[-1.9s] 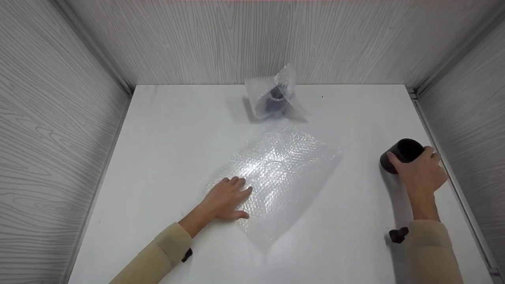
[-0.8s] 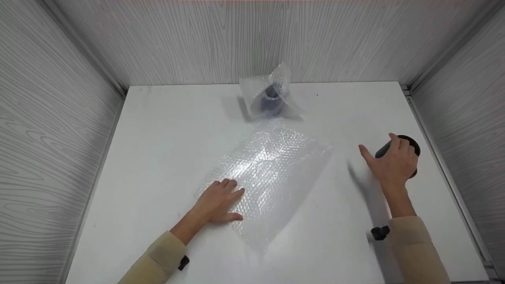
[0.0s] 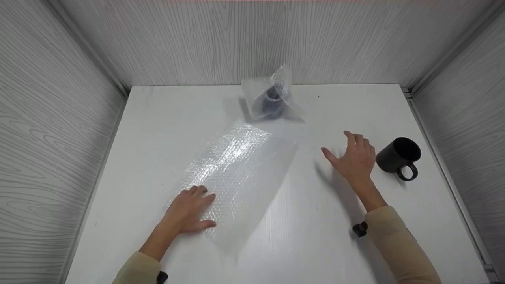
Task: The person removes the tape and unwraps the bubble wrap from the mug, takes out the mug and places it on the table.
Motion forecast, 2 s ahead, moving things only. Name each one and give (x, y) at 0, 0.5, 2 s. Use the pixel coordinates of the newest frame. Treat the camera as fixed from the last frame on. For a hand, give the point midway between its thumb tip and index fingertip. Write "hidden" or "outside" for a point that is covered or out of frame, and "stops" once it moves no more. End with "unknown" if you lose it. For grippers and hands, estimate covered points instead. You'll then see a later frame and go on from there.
flat bubble wrap sheet: (234, 184) (209, 181) hidden
left hand: (212, 205) (193, 205) unknown
right hand: (330, 137) (316, 135) unknown

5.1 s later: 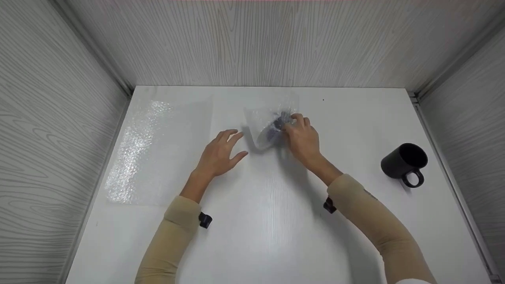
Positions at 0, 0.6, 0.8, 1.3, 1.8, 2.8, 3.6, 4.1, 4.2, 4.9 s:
bubble-wrapped blue mug: (274, 131) (274, 139) (273, 139) (274, 141) (275, 143) (278, 145) stops
left hand: (241, 139) (250, 136) (253, 136) (258, 138) (263, 140) (273, 144) (276, 147) stops
right hand: (282, 126) (283, 134) (281, 137) (280, 141) (280, 146) (279, 154) (289, 152) stops

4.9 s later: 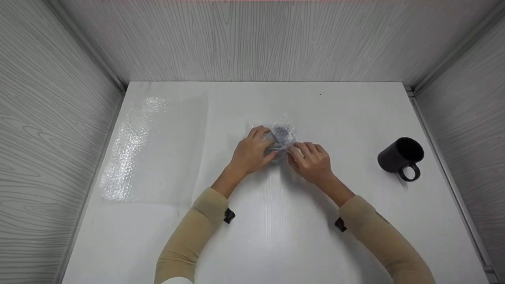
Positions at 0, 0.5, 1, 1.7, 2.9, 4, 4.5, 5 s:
right hand: (287, 144) (286, 144) (286, 144) (285, 145) (287, 150) (284, 154) (285, 150) (283, 148)

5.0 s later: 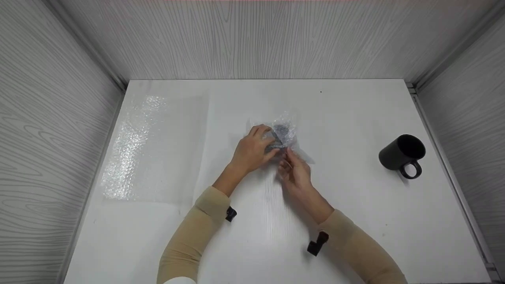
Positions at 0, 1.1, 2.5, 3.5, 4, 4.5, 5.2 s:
right hand: (284, 146) (284, 147) (290, 145) (298, 145) (302, 146) (308, 148) (317, 149)

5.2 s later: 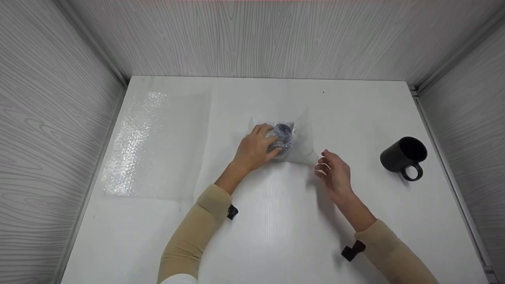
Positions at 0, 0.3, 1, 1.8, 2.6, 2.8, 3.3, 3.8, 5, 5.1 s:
right hand: (319, 149) (321, 142) (309, 130) (305, 128) (315, 123) (318, 122) (325, 120) (332, 117) (342, 119) (342, 119)

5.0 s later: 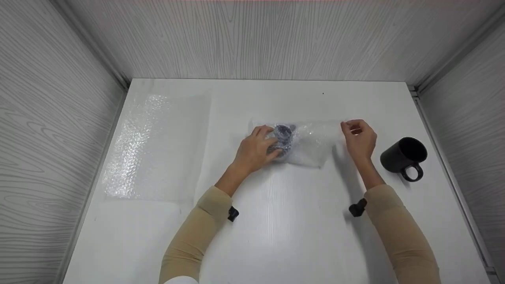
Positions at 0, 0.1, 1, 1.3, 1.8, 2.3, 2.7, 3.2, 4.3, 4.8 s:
right hand: (342, 120) (342, 120) (343, 123) (344, 122) (348, 120) (335, 119) (319, 123) (302, 128) (288, 135) (288, 136)

